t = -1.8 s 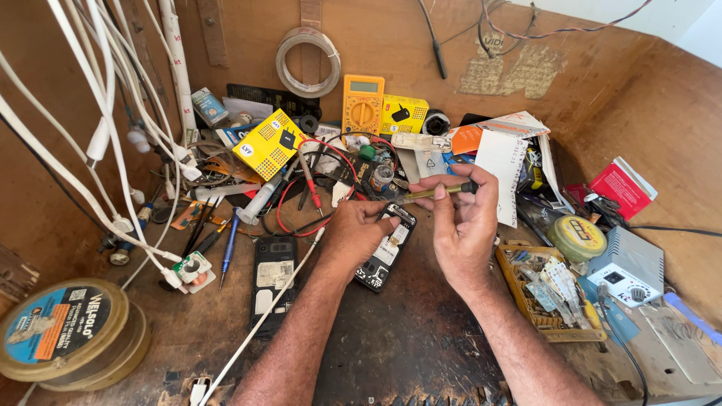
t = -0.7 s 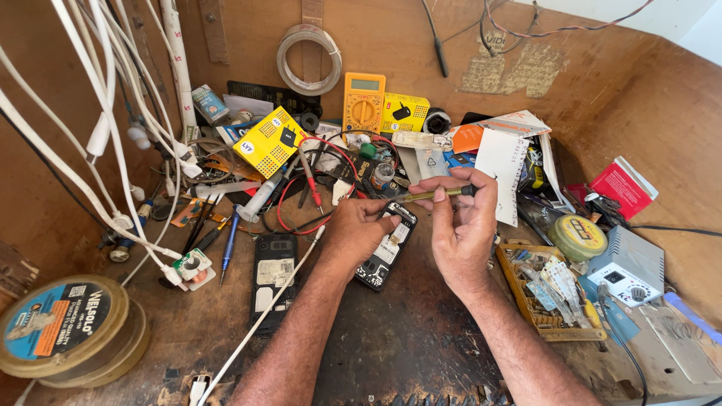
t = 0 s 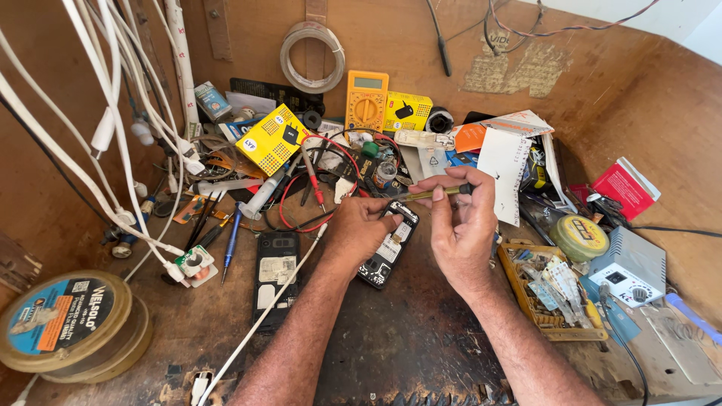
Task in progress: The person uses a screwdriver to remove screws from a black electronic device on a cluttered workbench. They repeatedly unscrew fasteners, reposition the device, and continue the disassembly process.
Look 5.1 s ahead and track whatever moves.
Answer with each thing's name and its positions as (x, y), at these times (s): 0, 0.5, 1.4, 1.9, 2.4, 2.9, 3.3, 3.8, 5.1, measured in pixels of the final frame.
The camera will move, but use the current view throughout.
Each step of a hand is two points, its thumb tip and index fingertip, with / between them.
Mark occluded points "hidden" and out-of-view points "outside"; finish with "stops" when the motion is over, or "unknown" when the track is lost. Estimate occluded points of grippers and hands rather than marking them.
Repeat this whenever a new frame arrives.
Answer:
yellow screwdriver with black cap: (433, 194) (420, 193) (414, 180) stops
right hand: (438, 190)/(448, 171) (426, 186)/(437, 172) (414, 178)/(427, 161) (417, 180)/(437, 165) (409, 183)/(433, 172) (415, 183)/(426, 172) (422, 187)/(425, 176) (411, 185)/(425, 176) (411, 193)/(416, 179)

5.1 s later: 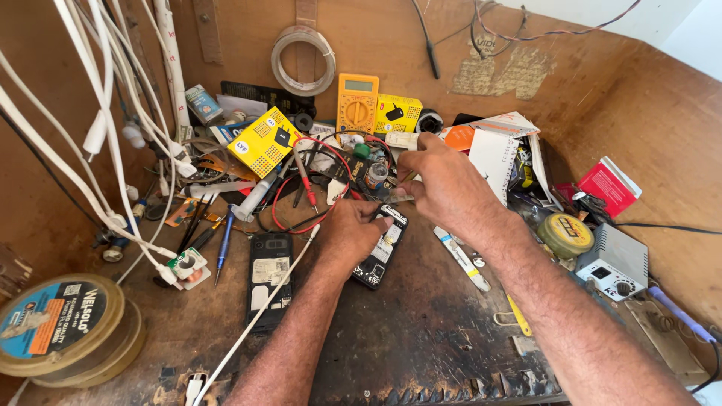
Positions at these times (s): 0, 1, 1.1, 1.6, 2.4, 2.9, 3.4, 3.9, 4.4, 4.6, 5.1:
black phone with white labels and markings: (378, 247) (376, 247) (379, 245) (376, 250) (394, 259) stops
yellow screwdriver with black cap: (405, 182) (405, 182) (409, 180) (455, 169) (464, 211) (456, 211) (443, 210) (439, 211) (433, 209) (423, 208) (427, 204)
left hand: (389, 222)/(381, 208) (390, 221)/(387, 210) (390, 222)/(386, 209) (396, 213)/(373, 210) (394, 218)/(385, 220) stops
right hand: (402, 194)/(407, 180) (400, 192)/(409, 179) (402, 190)/(414, 177) (459, 159)/(467, 130) (445, 216)/(453, 218) (444, 215)/(441, 211) (431, 215)/(417, 206) (432, 217)/(422, 211) (410, 213)/(418, 210) (401, 218)/(412, 212) (404, 212)/(413, 211)

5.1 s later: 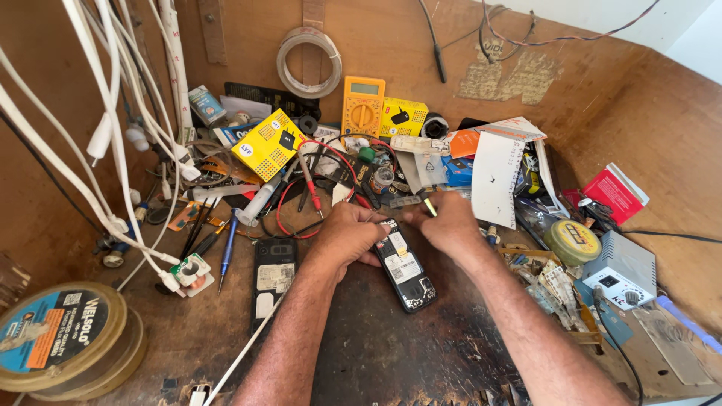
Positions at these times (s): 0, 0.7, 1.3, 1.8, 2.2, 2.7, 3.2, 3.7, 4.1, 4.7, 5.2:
black phone with white labels and markings: (403, 266) (403, 264) (416, 243) (414, 245) (417, 246) (415, 245) (410, 241) stops
yellow screwdriver with black cap: (432, 210) (423, 213) (422, 190) (419, 192) (420, 194) (437, 178) (435, 184) (424, 192) (421, 195) stops
left hand: (388, 228)/(391, 226) (393, 223)/(390, 223) (397, 212)/(399, 201) (396, 212)/(396, 198) (396, 214)/(397, 205) (395, 214)/(397, 206) (385, 212)/(386, 210) stops
right hand: (408, 218)/(418, 217) (408, 217)/(411, 211) (400, 194)/(401, 195) (397, 195)/(400, 193) (397, 199)/(398, 197) (421, 177)/(413, 177) (430, 183)/(437, 163) (427, 190)/(443, 167) (422, 194)/(436, 169) stops

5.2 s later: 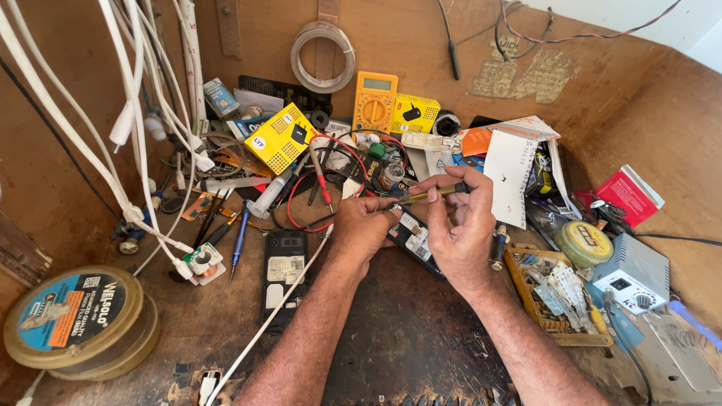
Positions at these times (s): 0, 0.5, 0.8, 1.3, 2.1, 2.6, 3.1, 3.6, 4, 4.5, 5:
yellow screwdriver with black cap: (432, 193) (427, 193) (420, 187) stops
right hand: (434, 192)/(449, 169) (428, 191)/(441, 171) (415, 185)/(430, 171) (422, 187)/(432, 174) (413, 189)/(439, 185) (417, 189)/(428, 175) (416, 187)/(424, 169) (411, 186)/(433, 175) (413, 187)/(436, 178) (416, 190)/(430, 178) (415, 192)/(426, 176)

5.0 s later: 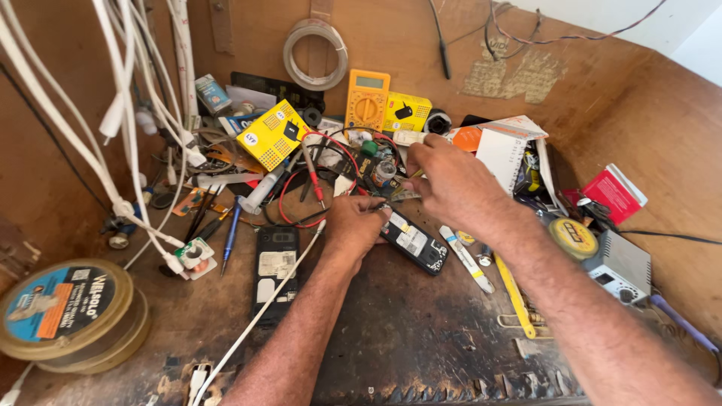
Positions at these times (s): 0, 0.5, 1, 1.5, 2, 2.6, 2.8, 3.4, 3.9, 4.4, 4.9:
yellow screwdriver with black cap: (410, 180) (409, 181) (408, 180) (406, 183) (408, 181) (408, 180) (409, 182) (419, 177) (482, 199) (454, 208) (437, 202)
right hand: (405, 188)/(417, 173) (409, 190)/(419, 183) (401, 187)/(416, 178) (396, 189)/(410, 175) (397, 191)/(413, 178) (396, 184)/(420, 179) (404, 192)/(413, 182) (410, 175)/(423, 164) (476, 159)/(465, 183) (435, 214)/(441, 211) (417, 209)/(427, 201)

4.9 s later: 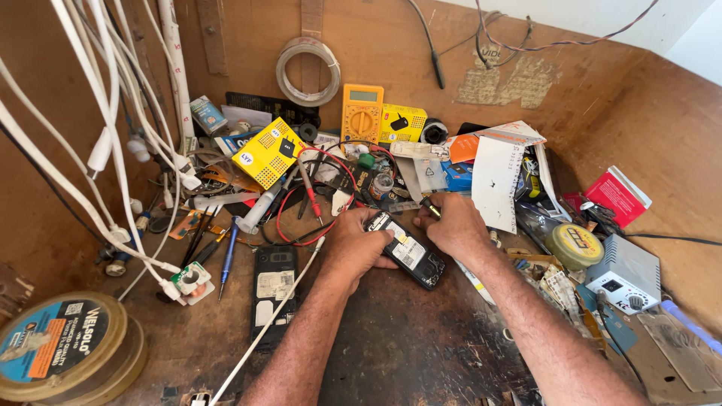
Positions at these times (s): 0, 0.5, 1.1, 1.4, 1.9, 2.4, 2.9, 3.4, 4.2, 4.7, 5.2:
black phone with white labels and markings: (405, 249) (404, 246) (402, 247) (402, 247) (402, 248) (404, 247) (401, 246) (392, 232) stops
yellow screwdriver with black cap: (437, 213) (439, 212) (431, 224) (430, 224) (429, 225) (454, 203) (449, 192) (436, 191) (427, 200) stops
left hand: (391, 233)/(389, 219) (385, 233)/(386, 219) (383, 234)/(378, 217) (384, 234)/(377, 216) (385, 233)/(377, 216) (385, 234)/(379, 218) (391, 230)/(380, 221) (382, 221)/(371, 212) stops
right hand: (417, 221)/(426, 213) (419, 212)/(426, 212) (409, 224)/(413, 226) (407, 224)/(412, 225) (404, 230)/(410, 228) (438, 201)/(432, 201) (446, 187)/(449, 170) (442, 186)/(461, 163) (431, 196)/(444, 174) (428, 198)/(442, 175) (424, 199)/(436, 175)

